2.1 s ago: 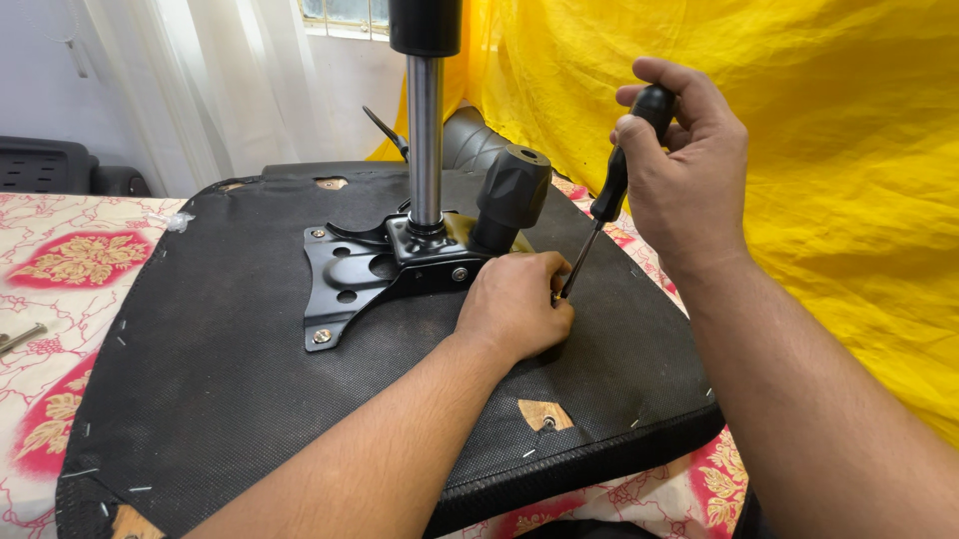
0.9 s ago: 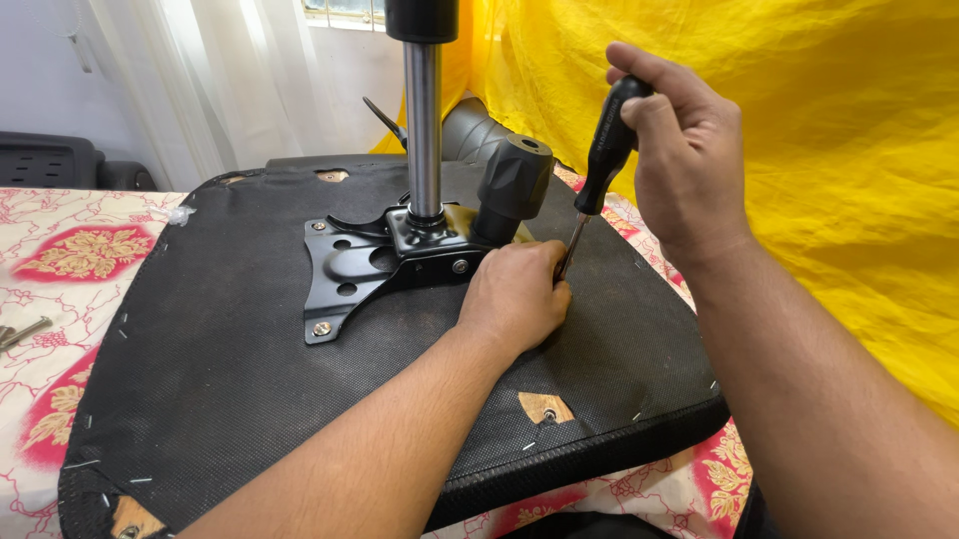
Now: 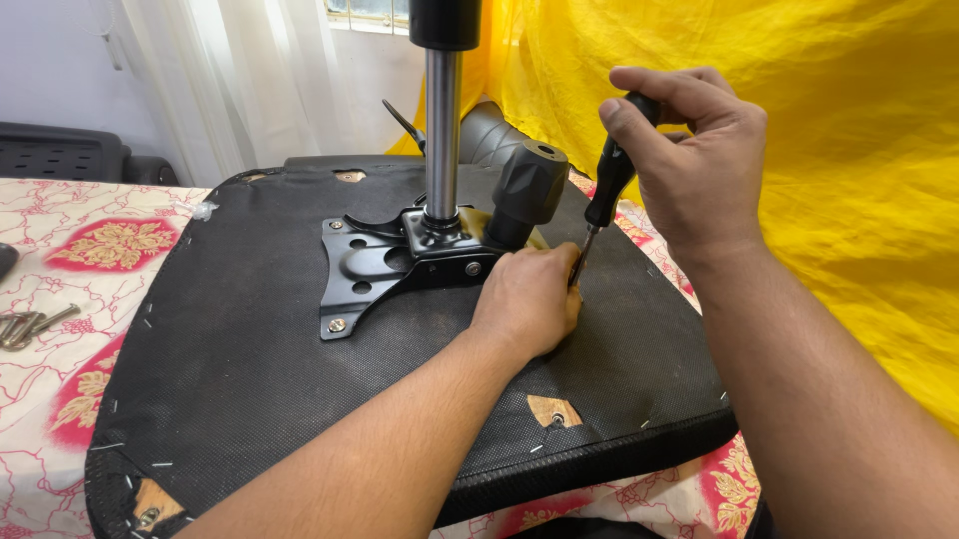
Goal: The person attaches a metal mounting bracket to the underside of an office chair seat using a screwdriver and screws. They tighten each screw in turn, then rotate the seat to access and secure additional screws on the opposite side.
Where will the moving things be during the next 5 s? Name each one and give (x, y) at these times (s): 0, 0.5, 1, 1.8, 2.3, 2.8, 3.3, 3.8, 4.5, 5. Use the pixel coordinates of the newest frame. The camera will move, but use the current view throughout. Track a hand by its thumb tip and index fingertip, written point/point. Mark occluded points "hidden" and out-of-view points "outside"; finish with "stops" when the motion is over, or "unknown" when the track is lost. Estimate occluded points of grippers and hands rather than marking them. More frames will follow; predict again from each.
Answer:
right hand: (609, 107)/(615, 77) (652, 115)/(630, 74) (625, 100)/(624, 73) (630, 112)/(638, 90) (645, 107)/(618, 74) (603, 113)/(607, 79) (626, 115)/(623, 66) (644, 99)/(631, 74) (641, 99)/(642, 77) (650, 102)/(640, 73)

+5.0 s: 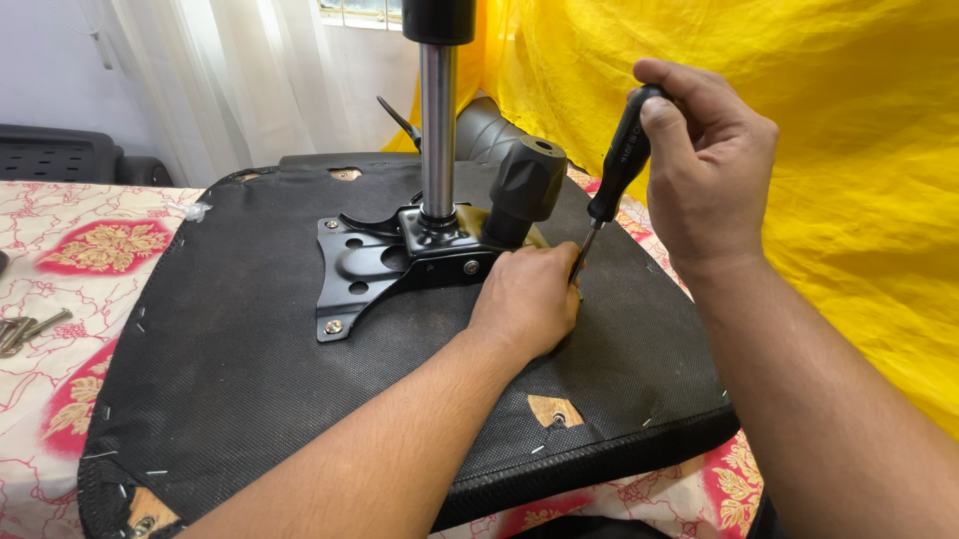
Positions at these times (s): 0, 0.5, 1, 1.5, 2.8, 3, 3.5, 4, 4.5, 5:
right hand: (650, 96)/(639, 66) (616, 105)/(615, 72) (624, 103)/(625, 75) (626, 97)/(617, 67) (654, 104)/(642, 63) (645, 103)/(632, 62) (637, 105)/(636, 75) (626, 97)/(621, 56) (634, 103)/(624, 61) (610, 99)/(622, 72)

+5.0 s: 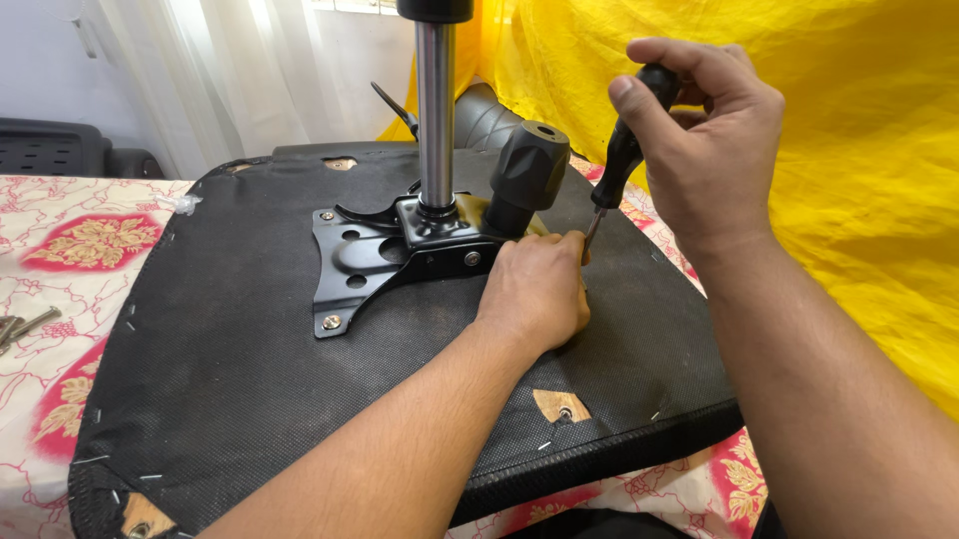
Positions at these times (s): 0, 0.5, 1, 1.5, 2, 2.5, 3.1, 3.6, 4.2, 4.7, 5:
right hand: (616, 80)/(628, 51) (635, 88)/(638, 52) (641, 76)/(625, 44) (606, 92)/(619, 53) (622, 90)/(624, 51) (634, 80)/(626, 46) (631, 80)/(628, 37) (639, 100)/(638, 51) (673, 104)/(643, 63) (607, 106)/(610, 64) (620, 89)/(598, 47)

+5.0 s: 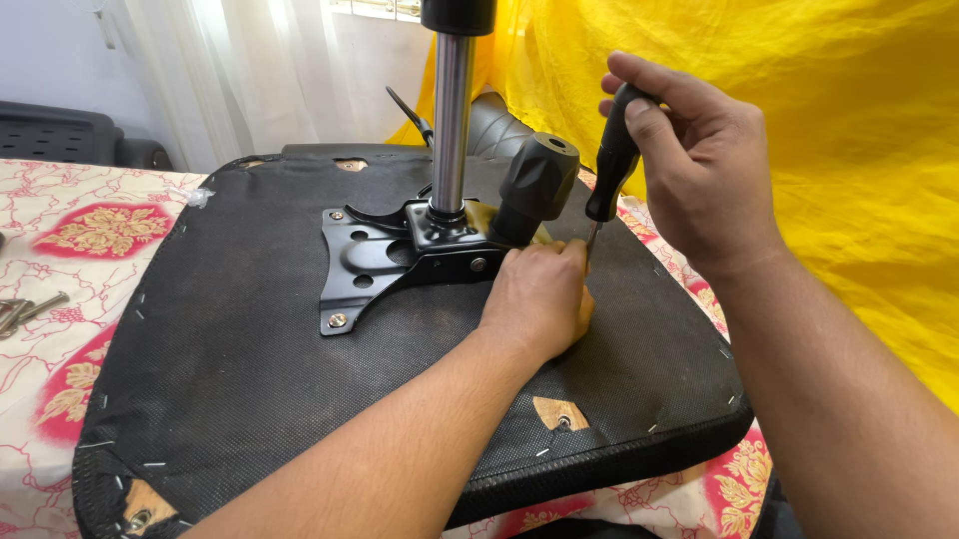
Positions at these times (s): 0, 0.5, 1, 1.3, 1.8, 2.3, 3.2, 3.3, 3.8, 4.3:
black-handled flathead screwdriver: (605, 193) (610, 194) (625, 193) (628, 193) (630, 193) (626, 196) (622, 200) (631, 200) (605, 220) (359, 253)
left hand: (581, 289)/(575, 271) (579, 290)/(568, 271) (573, 288)/(566, 277) (575, 291)/(565, 280) (574, 295)/(570, 264) (574, 289)/(569, 278) (577, 292)/(568, 278) (579, 289)/(570, 279) (564, 278)/(535, 269) (382, 272)/(370, 225)
right hand: (632, 103)/(612, 62) (617, 115)/(618, 75) (664, 108)/(644, 77) (638, 108)/(640, 75) (659, 112)/(655, 73) (650, 105)/(633, 65) (622, 151)/(622, 77) (630, 149)/(634, 74) (670, 158)/(693, 151) (412, 194)/(456, 192)

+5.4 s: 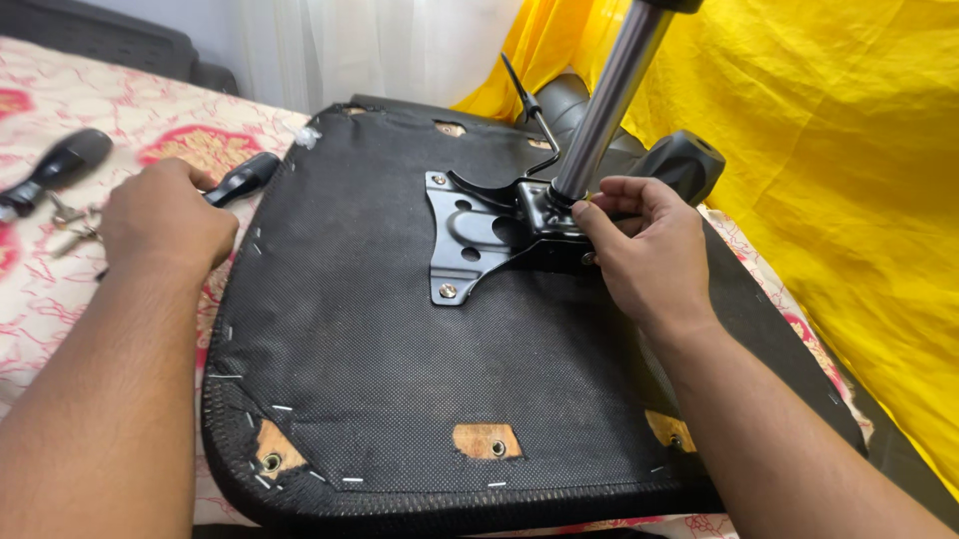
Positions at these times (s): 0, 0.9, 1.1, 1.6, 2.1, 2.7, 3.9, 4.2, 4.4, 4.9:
black-handled flathead screwdriver: (207, 201) (270, 237) stops
black office chair seat with bracket and gas lift: (502, 292) (502, 292) (505, 271) (519, 278) (534, 294) (549, 283) (561, 290) (562, 293) (554, 291) (526, 286)
slotted metal screw: (658, 290) (658, 290) (658, 290) (658, 290) (674, 297) (697, 307) (479, 300) (479, 300) (474, 304) (461, 302)
left hand: (210, 223)/(208, 188) (582, 173)/(532, 135) (602, 112)/(547, 129) (607, 85)/(561, 136) (627, 96)/(602, 143) (604, 51)/(595, 90) (615, 94)/(597, 114) (614, 95)/(592, 115) (614, 97)/(591, 117) (530, 144)/(498, 192)
right hand: (579, 205)/(598, 189) (688, 189)/(676, 193) (697, 215)/(697, 209) (652, 234)/(666, 211) (638, 229)/(659, 208) (665, 206)/(701, 143) (526, 217)/(603, 167) (518, 220)/(600, 174) (513, 222)/(596, 172) (570, 257)/(599, 240)

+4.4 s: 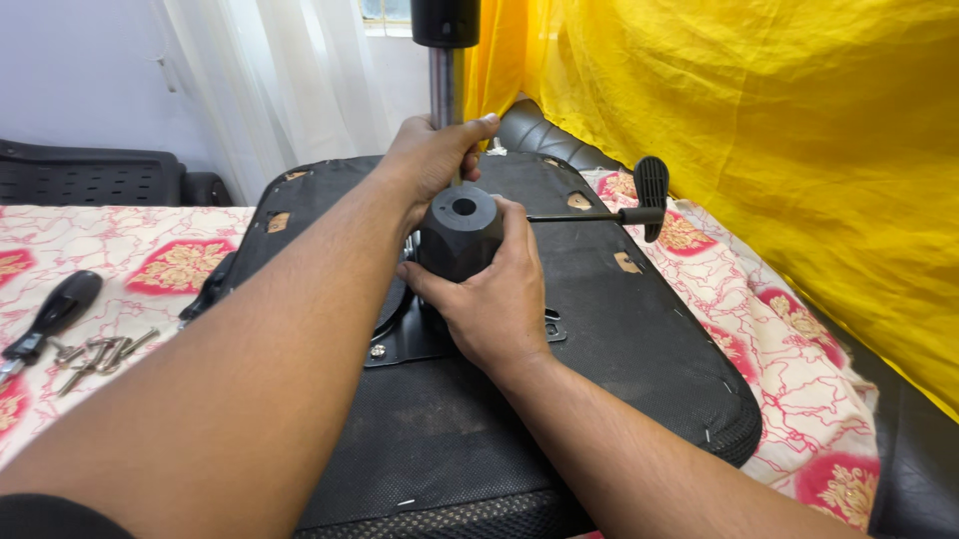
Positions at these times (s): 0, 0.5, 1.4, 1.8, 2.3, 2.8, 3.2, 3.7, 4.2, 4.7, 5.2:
black office chair seat with bracket and gas lift: (477, 322) (454, 320) stops
left hand: (499, 124)/(484, 146) (417, 186)/(414, 234) (479, 289)/(415, 246) (123, 296)/(115, 280) (93, 344)/(96, 323) (122, 322)/(119, 304) (140, 341)/(133, 326) (164, 330)/(150, 310) (111, 335)/(63, 320) (84, 283)/(91, 295) (311, 254)/(316, 247)
right hand: (404, 266)/(482, 201) (476, 287)/(521, 261) (495, 275)/(527, 287) (411, 167)/(433, 207) (224, 341)/(258, 361) (227, 371)/(266, 385) (218, 393)/(259, 399) (220, 392)/(263, 399) (220, 394)/(262, 398) (228, 385)/(268, 391) (299, 318)/(319, 263)

